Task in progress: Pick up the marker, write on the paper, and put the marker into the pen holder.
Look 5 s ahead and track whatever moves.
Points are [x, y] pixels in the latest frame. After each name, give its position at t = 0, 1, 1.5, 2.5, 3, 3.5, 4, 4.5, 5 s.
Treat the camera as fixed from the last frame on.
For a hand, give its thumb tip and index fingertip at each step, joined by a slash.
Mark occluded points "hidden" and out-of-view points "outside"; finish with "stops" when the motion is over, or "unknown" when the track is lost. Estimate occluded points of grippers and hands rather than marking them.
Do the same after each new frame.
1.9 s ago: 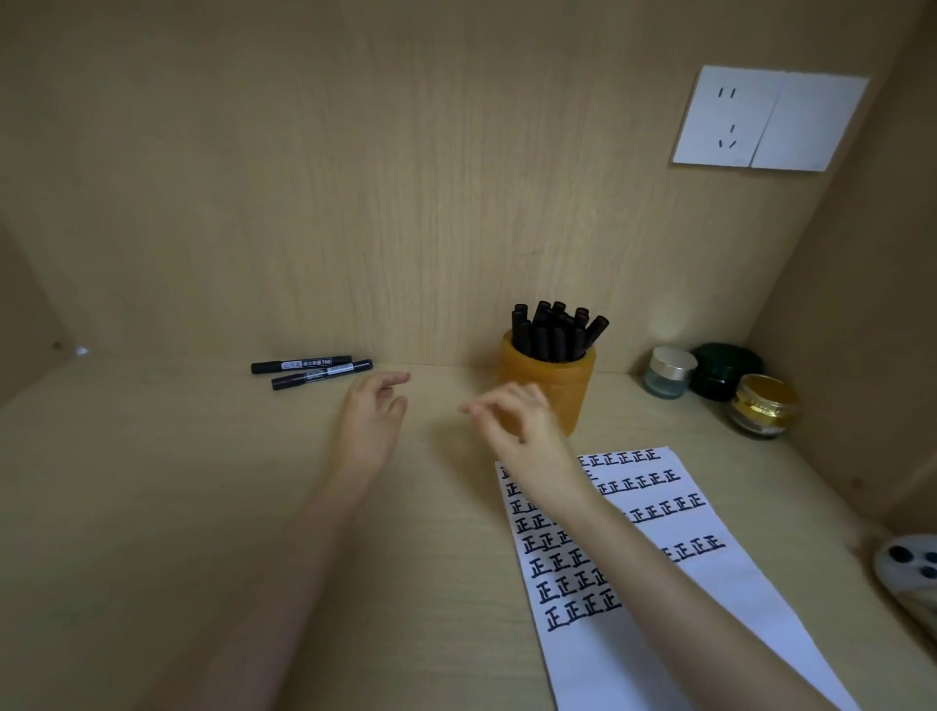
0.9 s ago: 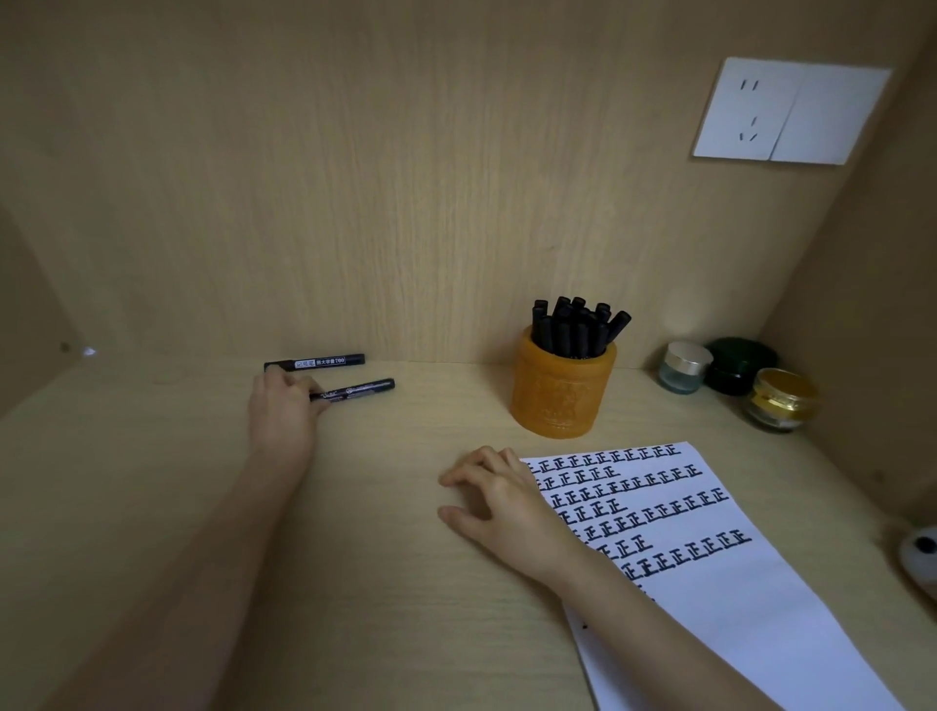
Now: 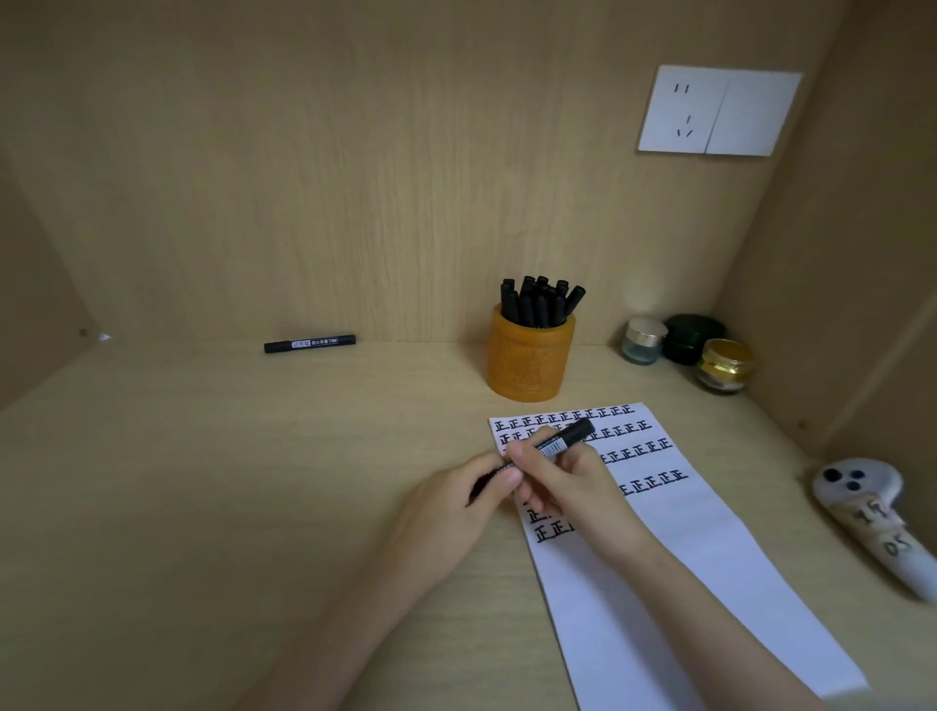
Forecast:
black marker: [536, 453] [670, 479] [664, 481] [669, 480] [670, 481] [665, 482] [664, 482] [677, 479] [641, 474]
left hand: [520, 470]/[526, 491] [547, 568]/[553, 548] [547, 567]/[552, 545] [545, 564]/[550, 543] [545, 565]/[551, 543] [545, 564]/[551, 546] [545, 565]/[551, 545] [545, 564]/[552, 544] [527, 530]/[521, 507]
right hand: [509, 443]/[522, 487] [617, 464]/[635, 495] [613, 467]/[625, 492] [622, 478]/[640, 500] [623, 470]/[642, 497] [618, 477]/[640, 502] [616, 478]/[641, 503] [631, 474]/[656, 497] [604, 438]/[622, 478]

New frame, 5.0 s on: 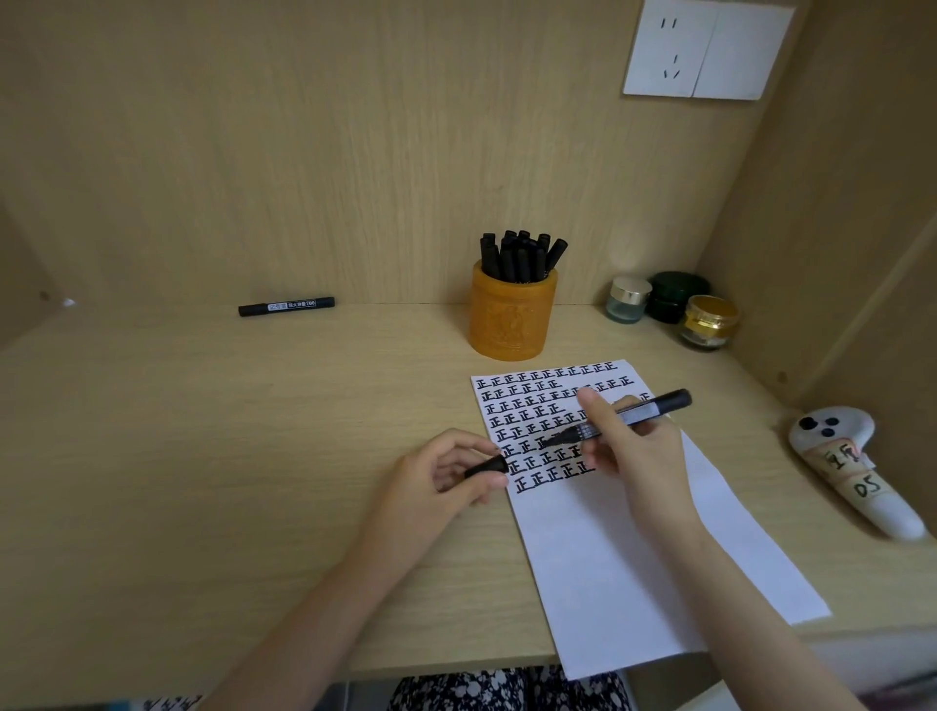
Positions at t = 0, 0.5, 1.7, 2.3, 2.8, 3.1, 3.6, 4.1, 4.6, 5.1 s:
black marker: [618, 418] [554, 432] [501, 393] [555, 168] [504, 218] [504, 246] hidden hidden hidden hidden
black marker: [287, 305] [287, 305] [287, 305] [287, 305] [287, 305] [287, 305] [287, 305] [288, 303] [297, 314] [494, 354]
left hand: [506, 479]/[500, 457] [503, 478]/[487, 458] [496, 383]/[485, 375] [479, 271]/[461, 243] [498, 263]/[481, 230] [500, 267]/[480, 233] [419, 300]/[421, 276] [285, 329]/[283, 301] [284, 319]/[280, 314] [472, 368]/[493, 361]
right hand: [584, 387]/[601, 426] [535, 406]/[561, 441] [493, 407]/[490, 381] [558, 161]/[598, 108] [505, 207]/[503, 170] [510, 215]/[501, 224] [459, 285]/[449, 278] [401, 396]/[405, 389] [418, 388]/[416, 383] [467, 355]/[467, 370]

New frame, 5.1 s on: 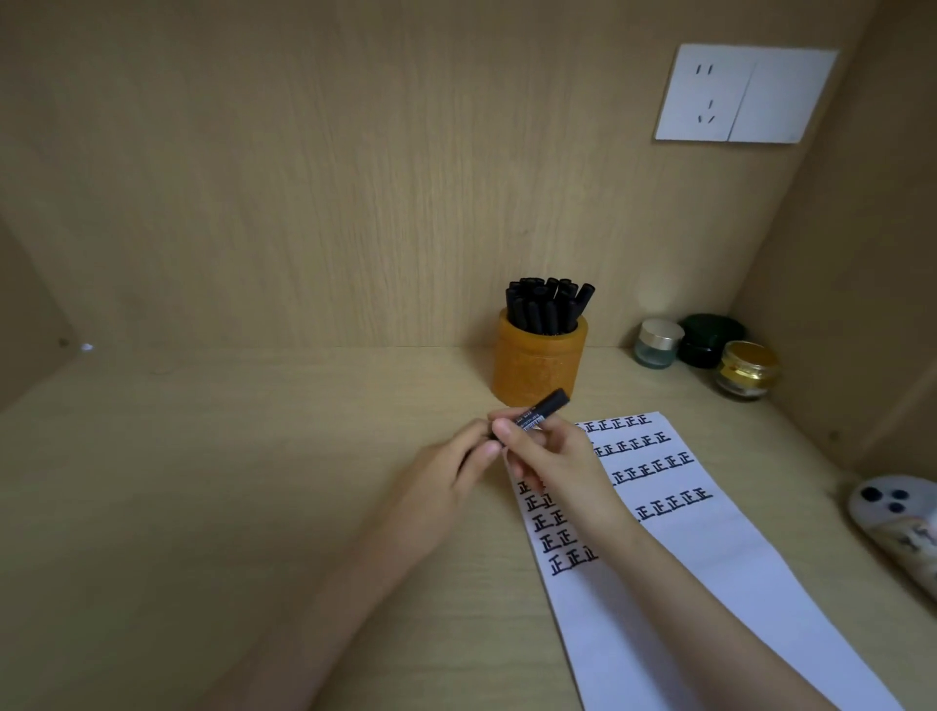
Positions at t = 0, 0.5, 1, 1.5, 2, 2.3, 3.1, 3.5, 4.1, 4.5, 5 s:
black marker: [524, 421] [574, 481] [707, 476] [712, 497] [702, 498] [707, 497] [706, 499] [705, 500] [706, 501] [715, 497] [730, 493]
left hand: [501, 438]/[524, 430] [559, 493]/[577, 491] [560, 544]/[567, 502] [571, 569]/[584, 538] [569, 565]/[581, 536] [566, 565]/[576, 538] [568, 566]/[577, 538] [566, 567]/[576, 539] [568, 567]/[577, 537] [568, 566]/[579, 539] [566, 559]/[546, 534]
right hand: [496, 424]/[495, 436] [561, 472]/[547, 490] [686, 453]/[666, 461] [651, 480]/[671, 515] [642, 487]/[660, 523] [655, 485]/[668, 519] [654, 492]/[673, 522] [646, 487]/[666, 524] [648, 495]/[665, 526] [662, 497]/[678, 521] [677, 450]/[681, 493]

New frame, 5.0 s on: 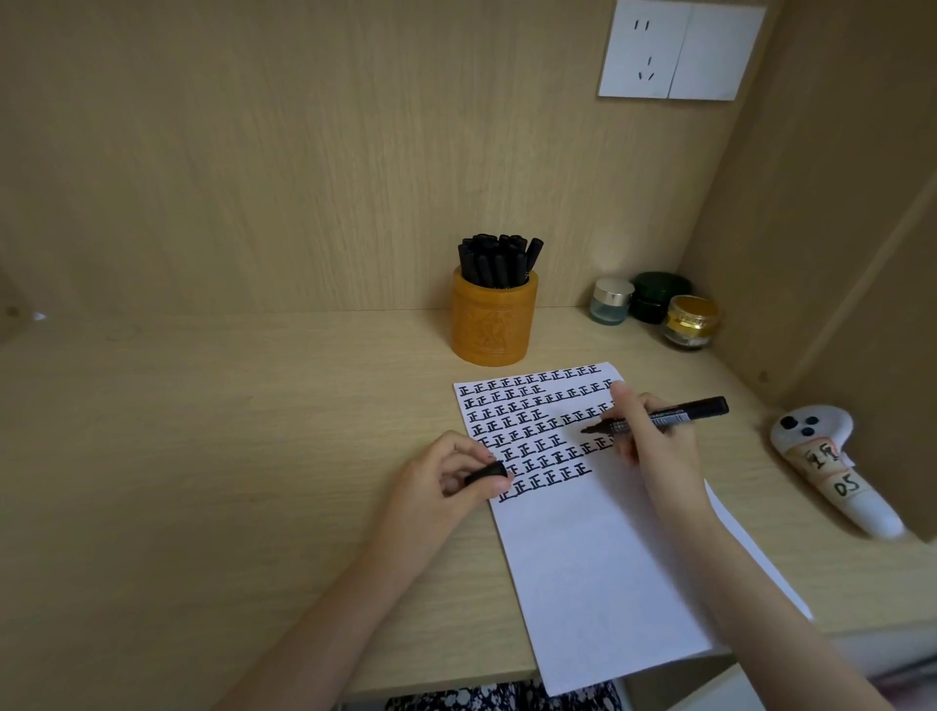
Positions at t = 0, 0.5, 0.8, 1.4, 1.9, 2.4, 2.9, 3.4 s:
black marker: [656, 418] [580, 421] [541, 437] [527, 428] [504, 399] [557, 255] [557, 216] [522, 230]
left hand: [510, 483]/[493, 463] [506, 474]/[488, 453] [510, 476]/[489, 458] [499, 462]/[479, 454] [491, 390]/[484, 382] [469, 283]/[458, 261] [498, 270]/[459, 240] [496, 274]/[470, 241]
right hand: [612, 384]/[615, 422] [539, 399]/[567, 432] [506, 415]/[534, 448] [482, 410]/[516, 446] [490, 409]/[489, 387] [557, 242]/[584, 183] [559, 207]/[581, 158] [524, 220]/[516, 177]

